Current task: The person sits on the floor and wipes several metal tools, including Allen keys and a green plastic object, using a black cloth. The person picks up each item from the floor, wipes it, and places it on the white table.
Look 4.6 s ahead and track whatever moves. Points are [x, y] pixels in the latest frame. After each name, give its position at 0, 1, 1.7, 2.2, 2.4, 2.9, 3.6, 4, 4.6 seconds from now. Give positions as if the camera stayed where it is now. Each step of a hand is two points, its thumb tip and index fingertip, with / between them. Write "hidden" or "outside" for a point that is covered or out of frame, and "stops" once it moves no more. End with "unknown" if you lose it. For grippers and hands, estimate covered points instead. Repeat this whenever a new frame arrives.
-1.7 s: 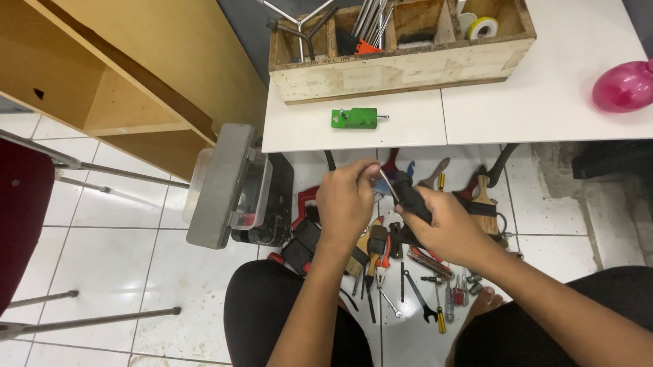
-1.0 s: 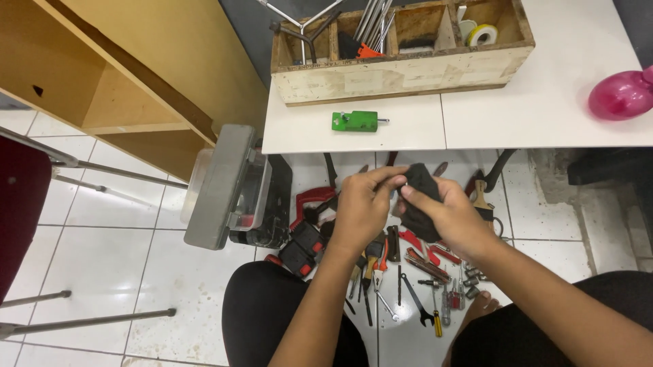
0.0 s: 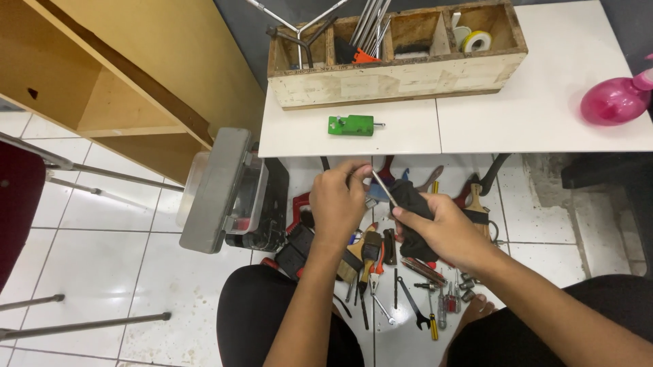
black cloth: [411, 209] [414, 198] [412, 204] [415, 200] [419, 198] [416, 202] [406, 197] [413, 199] [432, 186]
slim silver Allen key: [385, 188] [385, 186] [392, 194] [381, 188] [384, 188] [382, 187] [382, 186] [394, 191] [361, 179]
left hand: [366, 168]/[370, 167] [373, 174]/[374, 156] [396, 170]/[404, 158] [365, 156]/[370, 149] [365, 157]/[371, 152] [371, 158]/[377, 152] [377, 162]/[379, 155] [399, 170]/[400, 163] [339, 146]/[341, 139]
right hand: [397, 214]/[396, 226] [401, 210]/[407, 226] [394, 205]/[401, 215] [397, 211]/[407, 224] [409, 212]/[422, 225] [396, 210]/[402, 222] [401, 207]/[410, 220] [397, 206]/[403, 220] [414, 202]/[423, 209]

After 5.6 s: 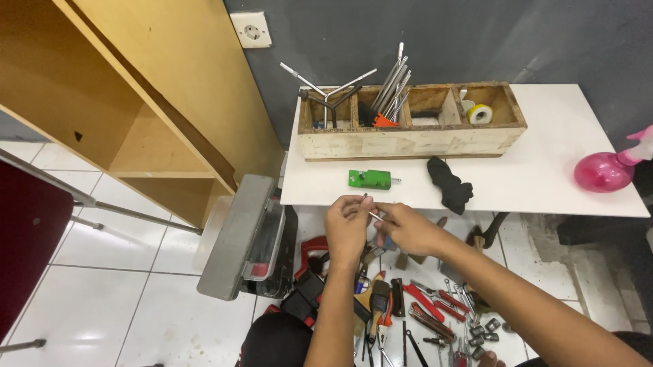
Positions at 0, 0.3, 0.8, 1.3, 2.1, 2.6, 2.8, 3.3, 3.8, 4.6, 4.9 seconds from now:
slim silver Allen key: [375, 216] [413, 214] [435, 223] [469, 205] [491, 241] [479, 266] [482, 257] [459, 246] [451, 251] [437, 257] [434, 259]
green plastic Allen key holder: [369, 179] [369, 179] [369, 177] [387, 179] [422, 239] [431, 246] [427, 245] [424, 241] [425, 246] [420, 251] [422, 256]
left hand: [371, 196]/[366, 199] [368, 186]/[340, 185] [365, 171]/[351, 174] [395, 179]/[369, 167] [421, 248]/[432, 227] [432, 250]/[443, 234] [428, 247]/[436, 232] [418, 247]/[425, 229] [405, 247]/[426, 229] [418, 261]/[434, 250] [420, 260]/[443, 249]
right hand: [379, 224]/[370, 208] [420, 227]/[406, 221] [443, 233]/[430, 235] [471, 203]/[461, 200] [478, 245]/[473, 239] [455, 254]/[452, 255] [455, 249]/[452, 246] [475, 254]/[461, 249] [458, 258]/[463, 248] [440, 266]/[433, 289] [436, 265]/[436, 298]

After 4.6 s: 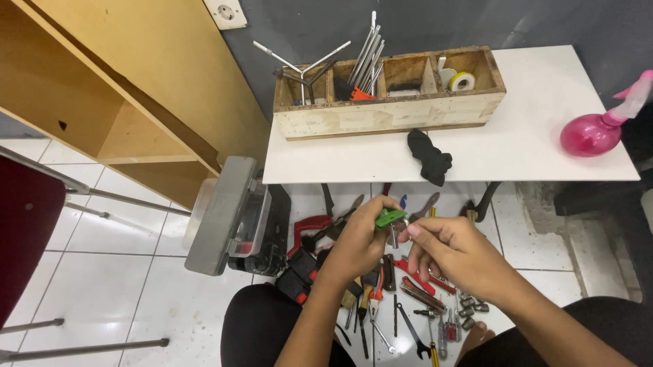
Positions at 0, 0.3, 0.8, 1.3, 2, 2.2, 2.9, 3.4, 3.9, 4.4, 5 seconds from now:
slim silver Allen key: [406, 222] [403, 225] [400, 221] [401, 220] [394, 195] [383, 172] [358, 150] [364, 151] stops
green plastic Allen key holder: [389, 217] [388, 221] [387, 214] [385, 216] [377, 191] [368, 169] [345, 157] stops
left hand: [388, 227]/[402, 215] [387, 225]/[407, 213] [389, 223]/[400, 209] [395, 222]/[403, 212] [390, 180]/[391, 174] [374, 173]/[376, 158] [345, 164]/[321, 150] [347, 163]/[317, 149] [390, 174]/[391, 174] [421, 266]/[424, 265] [407, 299]/[419, 293]
right hand: [406, 230]/[401, 254] [404, 230]/[404, 262] [394, 245]/[410, 249] [401, 240]/[411, 247] [397, 223]/[404, 207] [392, 196]/[393, 185] [373, 159]/[370, 150] [377, 158]/[373, 145] [419, 213]/[424, 222] [453, 262]/[456, 267] [457, 272]/[458, 278]

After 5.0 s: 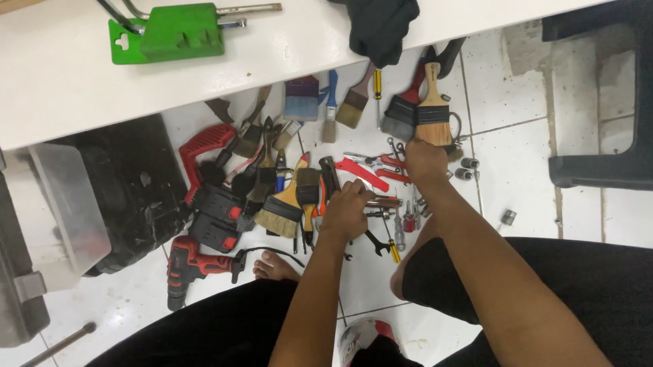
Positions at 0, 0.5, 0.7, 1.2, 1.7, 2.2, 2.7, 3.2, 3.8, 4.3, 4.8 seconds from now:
black cloth: [380, 25] [380, 25] [380, 25] [380, 25] [380, 25] outside [312, 84] [324, 239] [355, 291] [470, 235] [457, 365]
large silver Allen key: hidden hidden [400, 162] [322, 232] [309, 225] [246, 191] [202, 133] [306, 167] [297, 211] [434, 187] [415, 298]
left hand: [359, 213]/[372, 200] [364, 194]/[373, 182] [364, 182]/[368, 162] [291, 286]/[284, 169] [255, 216]/[269, 203] [184, 199]/[215, 209] [146, 188]/[190, 199] [332, 204]/[354, 204] [352, 297]/[381, 310] [367, 265]/[400, 302] [371, 357]/outside
right hand: [415, 156]/[415, 162] [403, 156]/[417, 162] [395, 146]/[401, 159] [326, 212]/[312, 208] [305, 208]/[306, 207] [357, 33]/outside [337, 129]/[314, 50] [304, 245]/[289, 177] [318, 291]/[304, 220] [453, 192]/[436, 174] [460, 301]/[410, 259]

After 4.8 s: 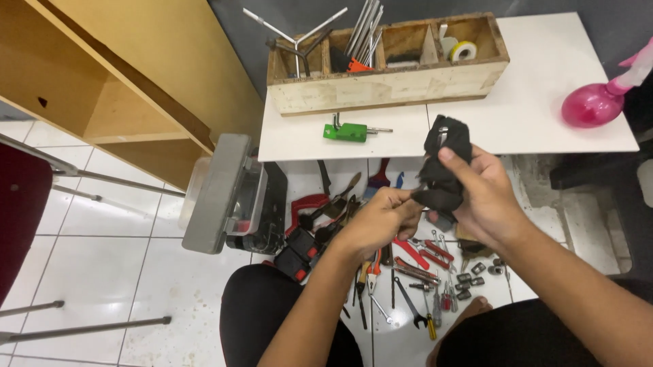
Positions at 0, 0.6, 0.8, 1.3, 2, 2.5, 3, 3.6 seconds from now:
black cloth: [444, 166] [425, 173] [410, 192] [417, 182] [451, 150] [432, 159] [419, 180] [415, 199]
large silver Allen key: [437, 158] [412, 147] [383, 168] [385, 171] [415, 153] [416, 157] [393, 169] [395, 168]
left hand: [422, 201]/[423, 220] [392, 188]/[398, 179] [379, 173]/[386, 153] [369, 154]/[373, 154] [397, 172]/[408, 188] [415, 186]/[418, 202] [398, 162]/[402, 152] [387, 162]/[398, 159]
right hand: [444, 151]/[437, 156] [417, 169]/[410, 173] [399, 196]/[391, 180] [410, 185]/[403, 168] [461, 152]/[453, 138] [434, 159]/[420, 143] [407, 191]/[400, 180] [397, 196]/[388, 202]

